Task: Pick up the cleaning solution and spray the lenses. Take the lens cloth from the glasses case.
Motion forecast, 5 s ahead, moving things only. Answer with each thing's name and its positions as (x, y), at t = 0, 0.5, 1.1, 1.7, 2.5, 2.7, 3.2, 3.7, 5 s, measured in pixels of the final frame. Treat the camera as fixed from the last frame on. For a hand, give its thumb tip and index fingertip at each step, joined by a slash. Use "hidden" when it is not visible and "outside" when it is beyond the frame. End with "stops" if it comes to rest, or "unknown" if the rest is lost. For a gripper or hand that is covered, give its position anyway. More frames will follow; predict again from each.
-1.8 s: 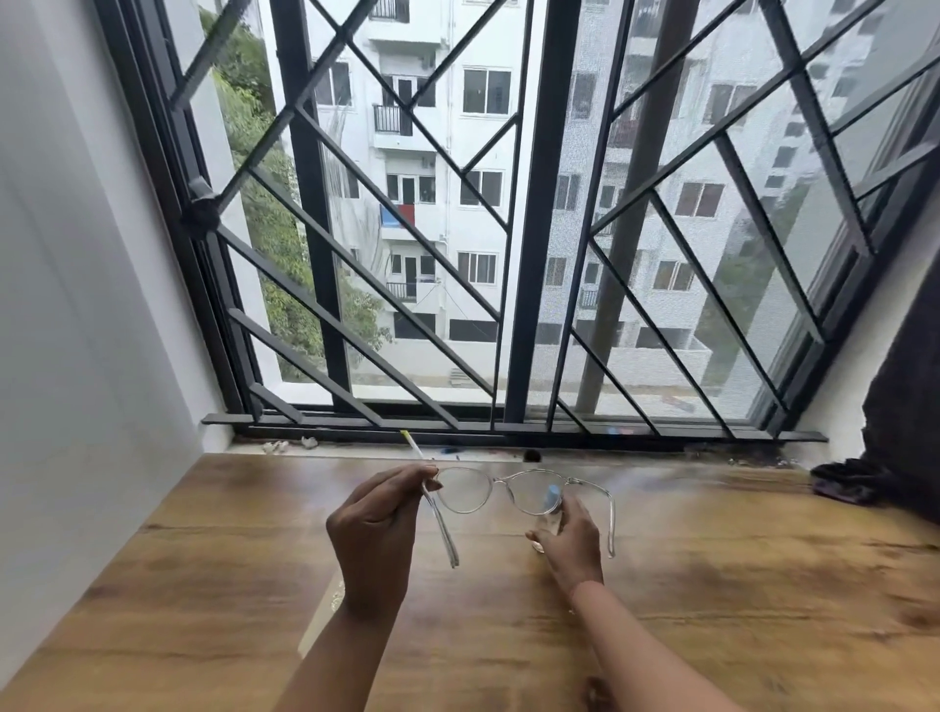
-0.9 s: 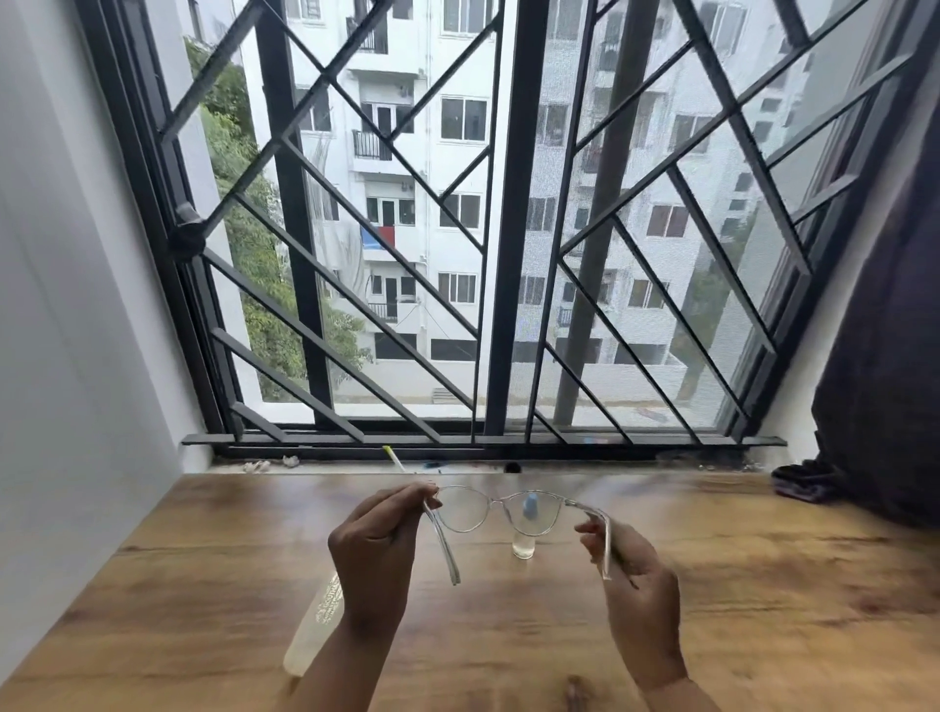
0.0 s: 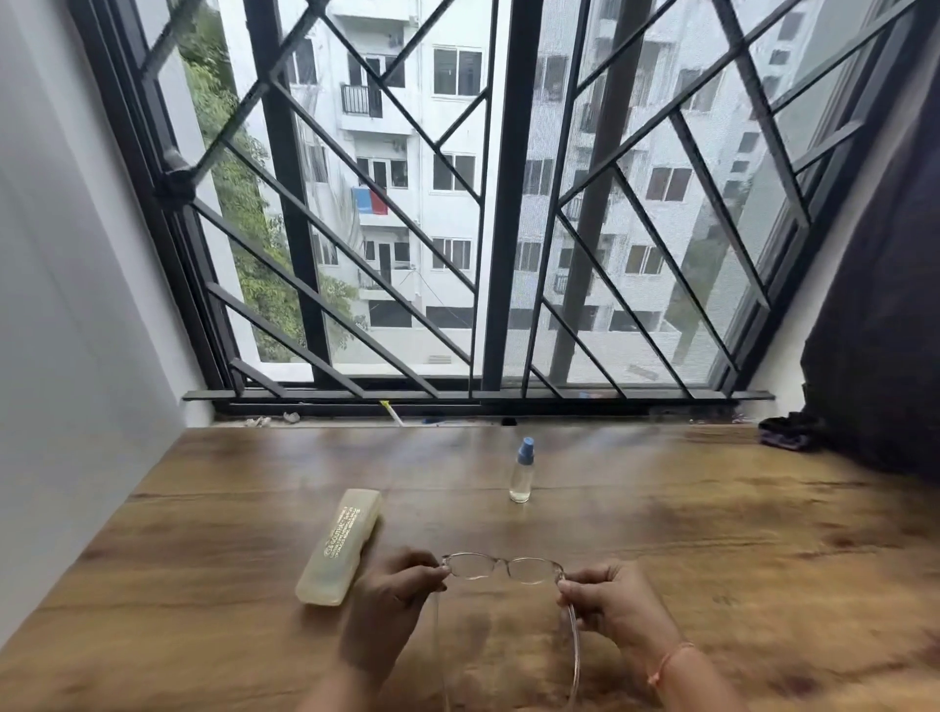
clear-framed eyeglasses: (502, 567) (500, 583) (448, 583) stops
pale yellow glasses case: (339, 546) (339, 546) (339, 546) (309, 558) (310, 543) (307, 542) (302, 548) (309, 551) (312, 536)
left hand: (429, 581)/(444, 572) (429, 610)/(444, 598) (370, 590)/(313, 537) (356, 577)/(264, 536) (357, 582)/(230, 535) (364, 589)/(231, 536) (356, 578)/(230, 542) (356, 586)/(242, 533) (378, 620)/(332, 562)
right hand: (558, 599)/(558, 598) (556, 613)/(555, 610) (506, 541)/(510, 524) (349, 524)/(332, 525) (330, 513)/(311, 513) (319, 512)/(303, 514) (347, 536)/(344, 523) (351, 524)/(324, 516) (353, 548)/(358, 550)

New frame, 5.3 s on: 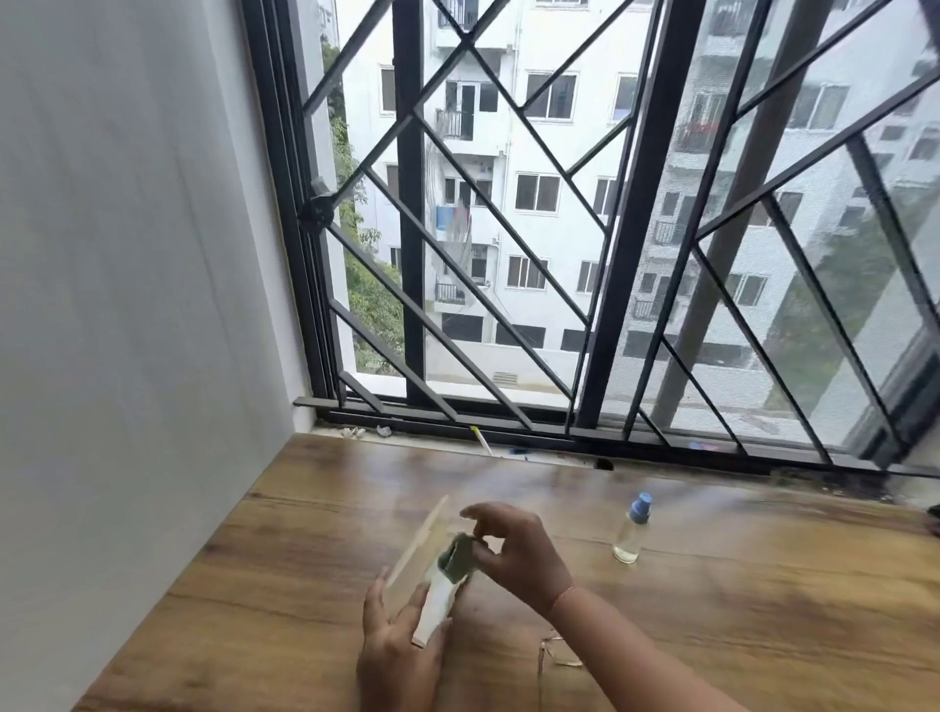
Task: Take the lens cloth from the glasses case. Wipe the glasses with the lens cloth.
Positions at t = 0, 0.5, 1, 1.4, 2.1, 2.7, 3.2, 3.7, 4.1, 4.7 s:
clear-framed eyeglasses: (562, 653) (562, 653) (562, 653) (562, 653) (562, 653) (562, 653) (562, 653) (562, 653) (613, 663) (616, 633)
pale yellow glasses case: (429, 574) (437, 585) (443, 580) (439, 580) (442, 576) (452, 587) stops
light green lens cloth: (457, 558) (455, 601) (470, 585) (450, 579) (469, 573) (650, 670) outside outside outside outside
left hand: (474, 667)/(453, 605) (448, 636)/(467, 596) (476, 655)/(417, 564) (467, 638)/(386, 552) (471, 686)/(429, 614) (571, 691)/(535, 632) outside (631, 691)/outside (513, 669)/(544, 660) (564, 598)/(564, 603)
right hand: (474, 539)/(470, 536) (468, 580)/(470, 580) (466, 577)/(475, 568) (447, 570)/(459, 557) (478, 571)/(494, 553) (669, 678)/(693, 679) outside outside outside (823, 698)/(817, 690)

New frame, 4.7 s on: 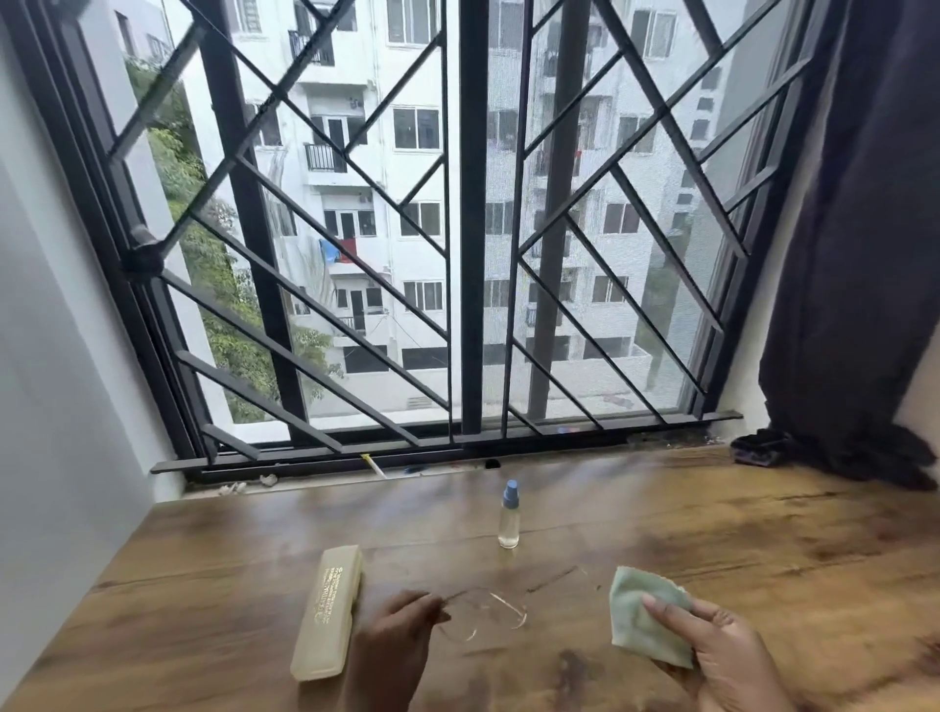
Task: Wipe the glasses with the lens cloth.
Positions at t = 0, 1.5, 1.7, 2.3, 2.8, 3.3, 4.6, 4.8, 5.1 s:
clear-framed eyeglasses: (486, 609) (524, 515) (520, 509) (539, 510) (545, 518) (544, 496) (528, 525) (526, 524) (508, 517)
light green lens cloth: (649, 617) (507, 566) (499, 552) (501, 530) (501, 545) (516, 523) (490, 572) (494, 574) (561, 571)
left hand: (440, 593)/(441, 597) (472, 565)/(470, 551) (465, 543)/(470, 534) (460, 529)/(471, 516) (457, 533)/(469, 516) (469, 531)/(478, 527) (445, 538)/(461, 535) (433, 540)/(454, 531) (419, 541)/(434, 527)
right hand: (637, 607)/(634, 602) (505, 556)/(512, 554) (497, 552)/(517, 549) (487, 521)/(518, 510) (477, 535)/(532, 508) (498, 510)/(545, 479) (495, 559)/(549, 516) (499, 569)/(553, 518) (564, 566)/(611, 517)

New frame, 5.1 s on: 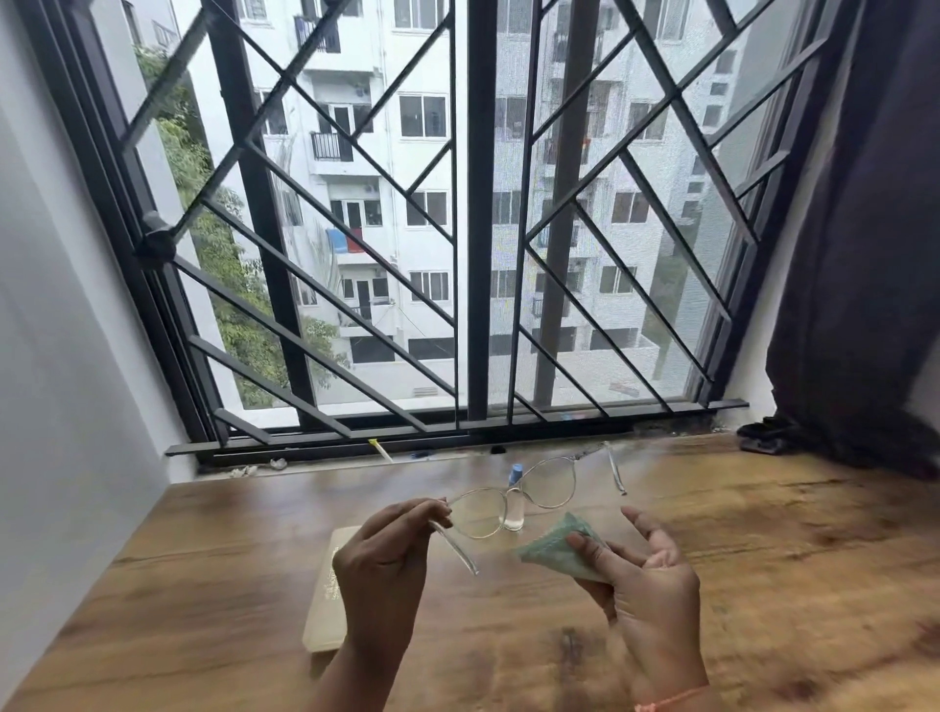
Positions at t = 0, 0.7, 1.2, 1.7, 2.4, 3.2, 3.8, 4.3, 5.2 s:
clear-framed eyeglasses: (514, 495) (527, 517) (523, 523) (524, 519) (525, 534) (533, 537) (534, 540) (534, 534) (500, 530)
light green lens cloth: (566, 549) (577, 507) (564, 520) (561, 516) (578, 524) (588, 532) (587, 535) (576, 530) (625, 524)
left hand: (428, 518)/(443, 504) (444, 531)/(456, 519) (446, 533)/(453, 522) (444, 534)/(455, 523) (444, 536)/(454, 524) (448, 550)/(466, 541) (457, 547)/(469, 544) (454, 543)/(466, 544) (444, 538)/(447, 525)
right hand: (569, 544)/(615, 498) (579, 501)/(614, 486) (567, 517)/(592, 533) (563, 523)/(603, 514) (563, 541)/(570, 522) (574, 535)/(576, 527) (568, 544)/(575, 538) (551, 521)/(559, 526) (597, 518)/(612, 517)

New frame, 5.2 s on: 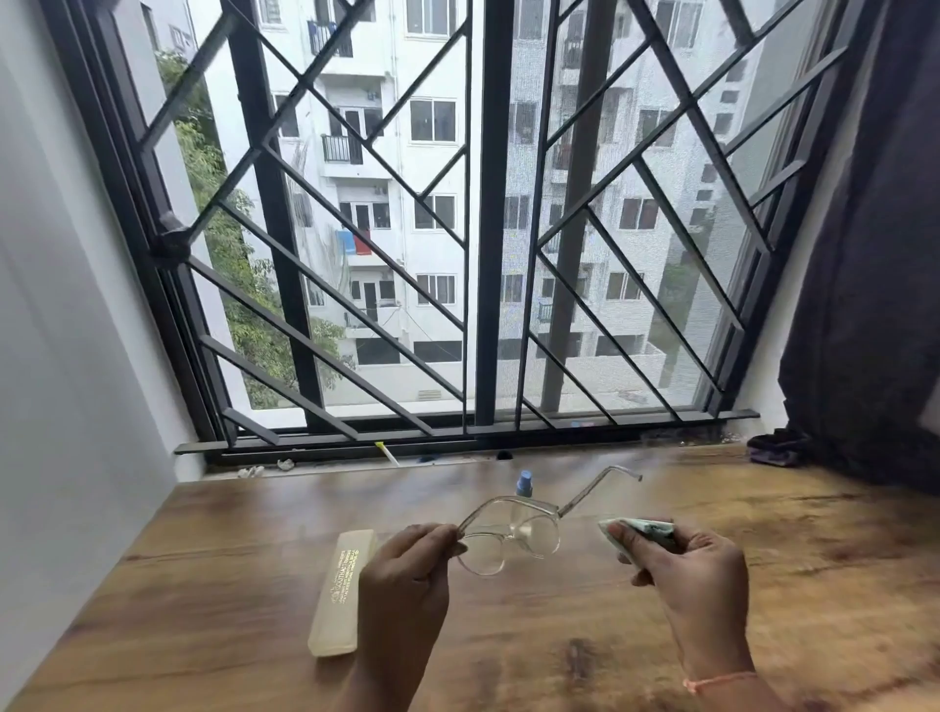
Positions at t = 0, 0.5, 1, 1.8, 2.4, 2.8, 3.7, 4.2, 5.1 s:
clear-framed eyeglasses: (510, 539) (512, 510) (552, 502) (513, 497) (502, 525) (504, 535) (501, 560) (502, 580) (516, 552)
light green lens cloth: (637, 536) (558, 566) (490, 512) (579, 486) (620, 486) (675, 516) (586, 538) (564, 535) (555, 506)
left hand: (453, 545)/(457, 532) (473, 531)/(476, 515) (475, 499)/(483, 512) (476, 499)/(479, 493) (461, 515)/(461, 505) (439, 518)/(436, 495) (429, 534)/(427, 519) (470, 585)/(479, 580) (536, 606)/(505, 573)
right hand: (608, 529)/(624, 528) (563, 579)/(542, 548) (500, 501)/(497, 496) (590, 479)/(588, 456) (625, 484)/(630, 463) (647, 525)/(661, 510) (565, 574)/(563, 550) (550, 573)/(532, 551) (542, 530)/(526, 513)

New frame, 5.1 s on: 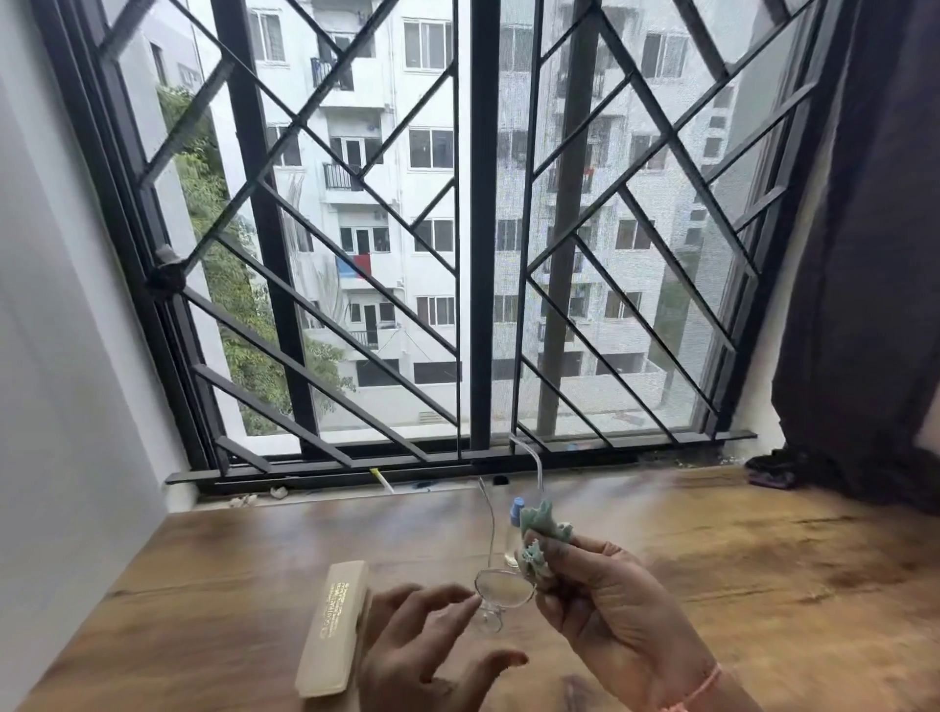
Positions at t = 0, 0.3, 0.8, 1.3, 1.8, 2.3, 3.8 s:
clear-framed eyeglasses: (499, 587) (490, 598) (484, 586) (492, 600) (505, 618) (478, 601) (442, 558)
light green lens cloth: (539, 539) (525, 547) (525, 506) (539, 490) (547, 482) (523, 508) (535, 565)
left hand: (521, 644)/(492, 608) (516, 643)/(504, 618) (491, 608)/(484, 593) (492, 629)/(490, 624) (501, 652)/(496, 650) (489, 615)/(488, 617) (440, 534)/(454, 542)
right hand: (525, 564)/(510, 546) (508, 573)/(501, 557) (520, 518)/(520, 520) (535, 494)/(537, 506) (539, 494)/(540, 491) (517, 502)/(511, 484) (519, 551)/(503, 534)

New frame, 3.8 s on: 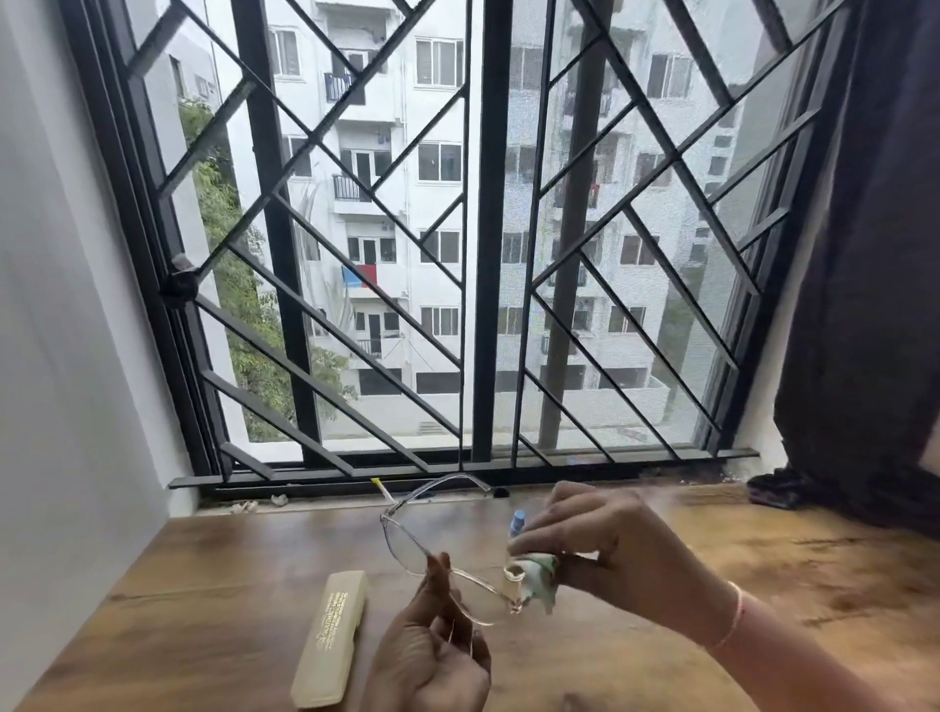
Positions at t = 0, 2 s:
clear-framed eyeglasses: (444, 570) (437, 532)
light green lens cloth: (536, 578) (428, 524)
left hand: (443, 545)/(456, 553) (459, 518)/(456, 533)
right hand: (520, 564)/(505, 546) (442, 515)/(432, 517)

